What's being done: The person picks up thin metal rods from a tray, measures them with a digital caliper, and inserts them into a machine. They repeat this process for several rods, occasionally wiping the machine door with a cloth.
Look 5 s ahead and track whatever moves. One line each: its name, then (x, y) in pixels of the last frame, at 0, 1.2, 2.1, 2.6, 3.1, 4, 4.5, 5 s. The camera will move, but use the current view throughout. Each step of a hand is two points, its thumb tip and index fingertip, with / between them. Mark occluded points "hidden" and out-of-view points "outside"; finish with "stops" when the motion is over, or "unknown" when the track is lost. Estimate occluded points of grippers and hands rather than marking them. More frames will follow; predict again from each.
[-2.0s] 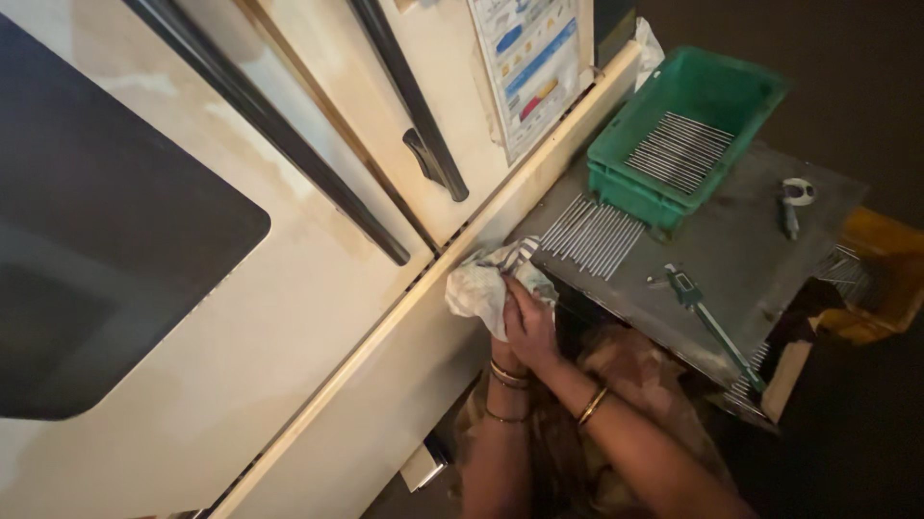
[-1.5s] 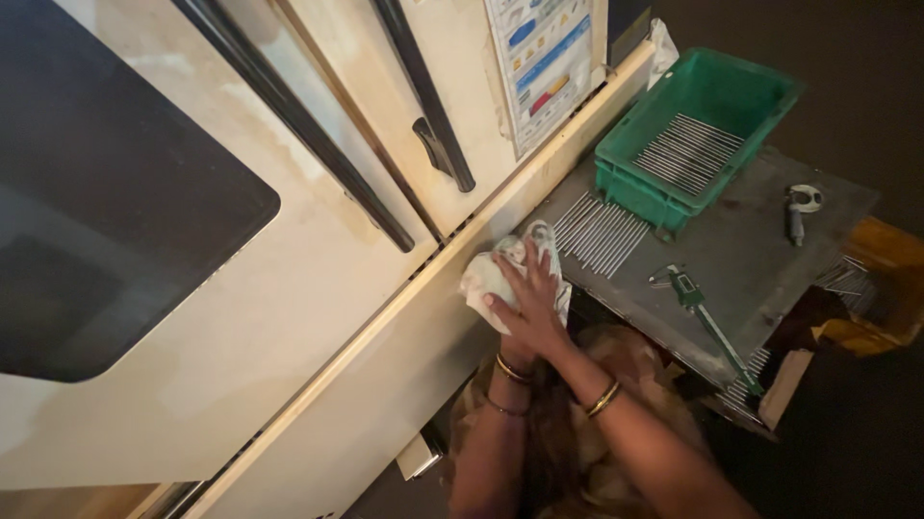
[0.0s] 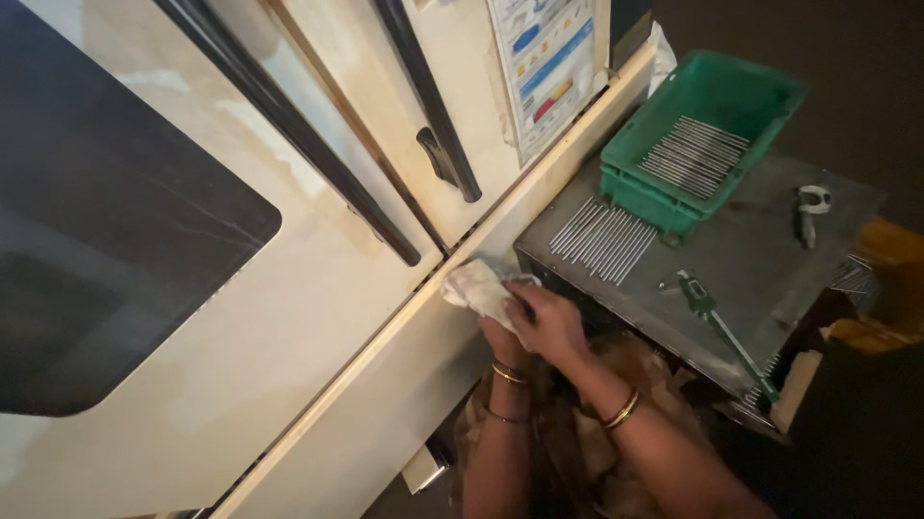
stained white cloth: (481, 290) (601, 108) (622, 115) stops
left hand: (500, 298)/(509, 283) (528, 263)/(563, 262) (498, 275)/(526, 272) (472, 285)/(500, 278) (473, 286)/(498, 278) (503, 282)/(515, 272) (521, 287)/(526, 280) (517, 287)/(519, 277)
right hand: (505, 307)/(508, 281) (601, 112)/(614, 90) (582, 245)/(590, 240) (604, 259)/(605, 254) (579, 263)/(571, 256) (543, 247)/(543, 237) (539, 242)/(547, 234) (546, 229)/(556, 220)

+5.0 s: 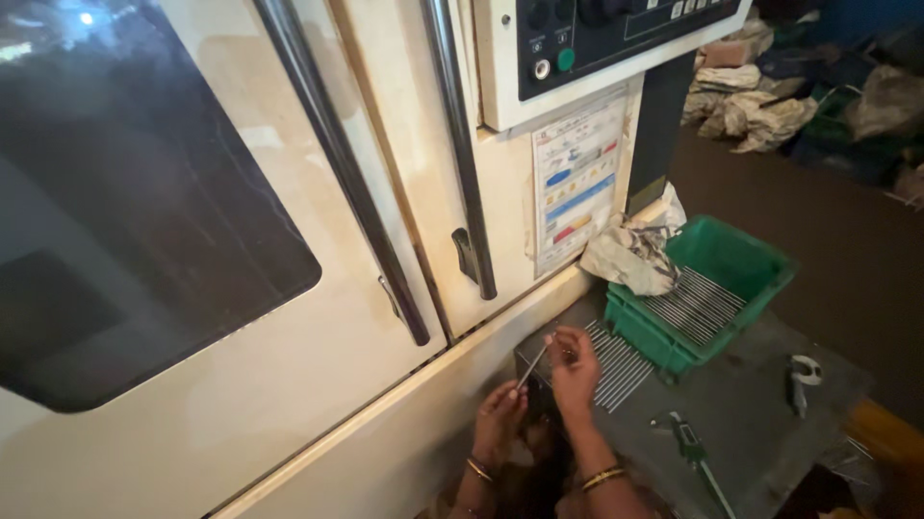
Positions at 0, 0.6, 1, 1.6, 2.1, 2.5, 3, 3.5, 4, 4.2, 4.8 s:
thin metal rod: (533, 365) (502, 354) (515, 348) (493, 358) (482, 382) (499, 368) (504, 370) (517, 370) (532, 368) stops
left hand: (512, 393)/(516, 384) (496, 398)/(499, 394) (489, 399)/(499, 393) (482, 369)/(458, 340) (478, 371)/(455, 343) (482, 394)/(464, 364) (488, 405)/(466, 369) (490, 399)/(477, 364) (503, 397)/(491, 360) stops
right hand: (548, 340)/(559, 333) (493, 374)/(495, 368) (503, 358)/(510, 351) (492, 373)/(494, 360) (491, 403)/(486, 392) (516, 362)/(512, 364) (540, 340)/(519, 362) (556, 342)/(527, 359) (577, 343)/(541, 355) (566, 346)/(538, 358) (561, 347)/(543, 357)

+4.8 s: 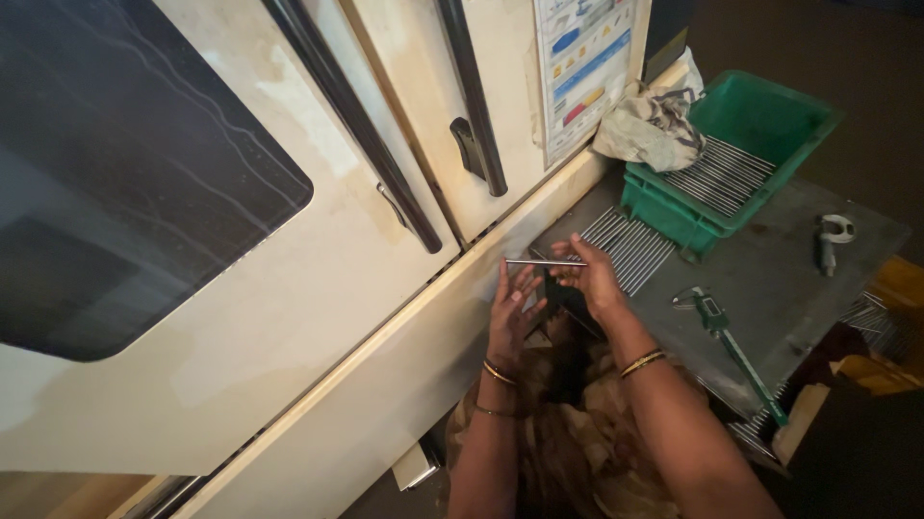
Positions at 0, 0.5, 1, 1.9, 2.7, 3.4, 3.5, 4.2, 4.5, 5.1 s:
thin metal rod: (546, 262) (544, 263) (542, 265) (523, 271) (529, 260) (564, 229) (569, 231) (576, 252) (567, 259) (571, 258)
left hand: (519, 291)/(505, 259) (518, 292)/(504, 259) (517, 292)/(504, 260) (508, 294)/(487, 260) (537, 299)/(520, 260) (548, 301)/(554, 284) (540, 296)/(552, 284) (516, 287)/(546, 285) stops
right hand: (576, 236)/(556, 248) (567, 242)/(552, 248) (561, 249)/(550, 250) (547, 257)/(543, 293) (532, 282)/(528, 286) (549, 250)/(541, 251) (548, 252)/(542, 250) (549, 252)/(550, 244) stops

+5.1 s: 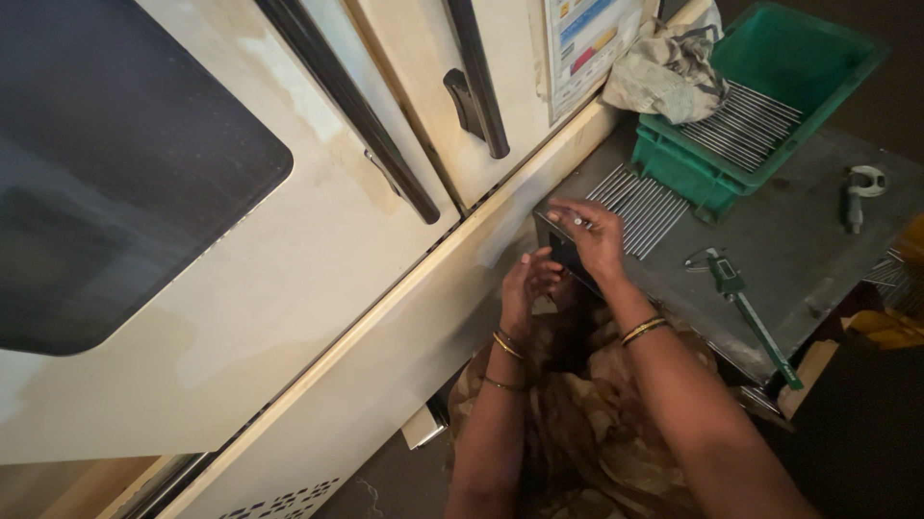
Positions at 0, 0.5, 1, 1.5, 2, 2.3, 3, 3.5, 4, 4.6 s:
thin metal rod: (577, 222) (590, 206) (582, 188) (550, 210) (546, 214) (559, 218) (548, 228) (554, 223) stops
left hand: (524, 255)/(548, 251) (534, 259)/(549, 252) (539, 262)/(553, 253) (548, 267)/(554, 255) (542, 263)/(548, 260) (543, 265)/(548, 263) (533, 269)/(544, 264) stops
right hand: (552, 217)/(553, 201) (561, 211)/(559, 199) (560, 210)/(557, 199) (540, 229)/(545, 238) (534, 244)/(531, 235) (546, 225)/(545, 210) (541, 228)/(539, 224) (544, 226)/(544, 221) stops

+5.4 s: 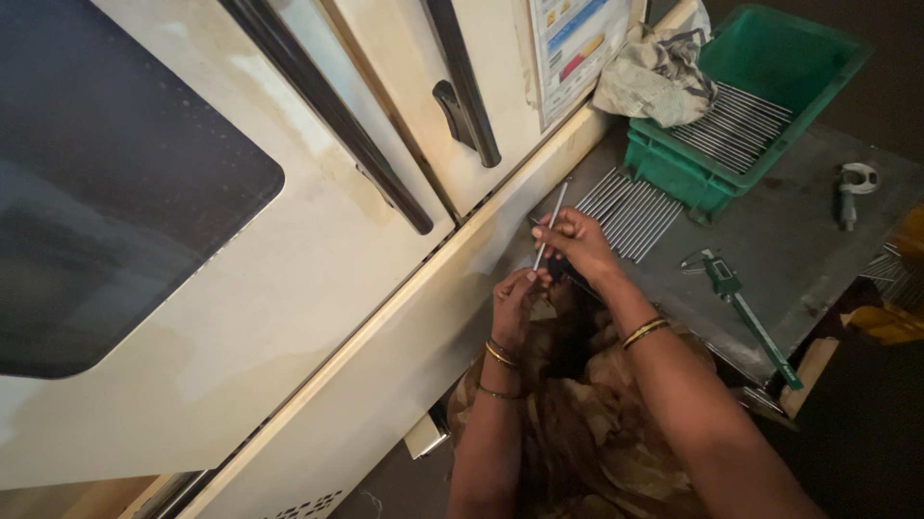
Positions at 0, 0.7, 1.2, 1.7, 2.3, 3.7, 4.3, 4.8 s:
thin metal rod: (550, 226) (549, 227) (549, 226) (550, 224) (552, 225) (555, 229) (529, 256) (529, 258)
left hand: (531, 276)/(542, 272) (528, 277)/(539, 274) (527, 276)/(539, 271) (525, 274)/(535, 271) (527, 273)/(536, 271) (526, 273)/(529, 266) stops
right hand: (538, 232)/(541, 226) (539, 234)/(538, 224) (540, 231)/(537, 221) (539, 232)/(536, 218) (543, 229)/(536, 215) (542, 228)/(543, 226) (519, 260)/(520, 253) (519, 261)/(519, 259)

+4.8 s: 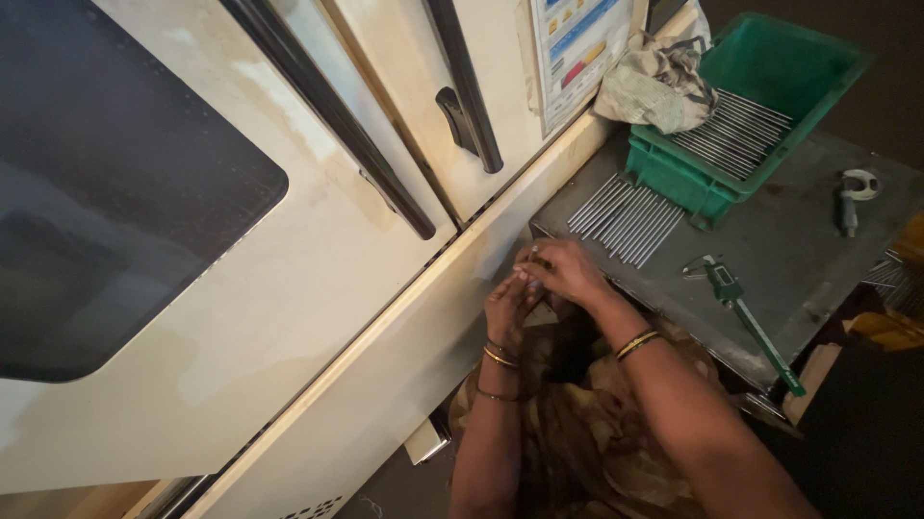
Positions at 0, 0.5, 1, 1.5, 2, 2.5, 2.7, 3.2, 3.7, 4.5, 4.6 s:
thin metal rod: (531, 262) (546, 258) (559, 266) (557, 264) (559, 263) (562, 261) (565, 261) (564, 260) (564, 261) stops
right hand: (522, 265)/(522, 263) (541, 261)/(554, 252) (552, 275)/(551, 263) (550, 277)/(554, 264) (551, 273)/(553, 261) (556, 271)/(559, 260) (560, 271)/(564, 260) (564, 271)/(566, 259) (563, 272)/(563, 260) stops

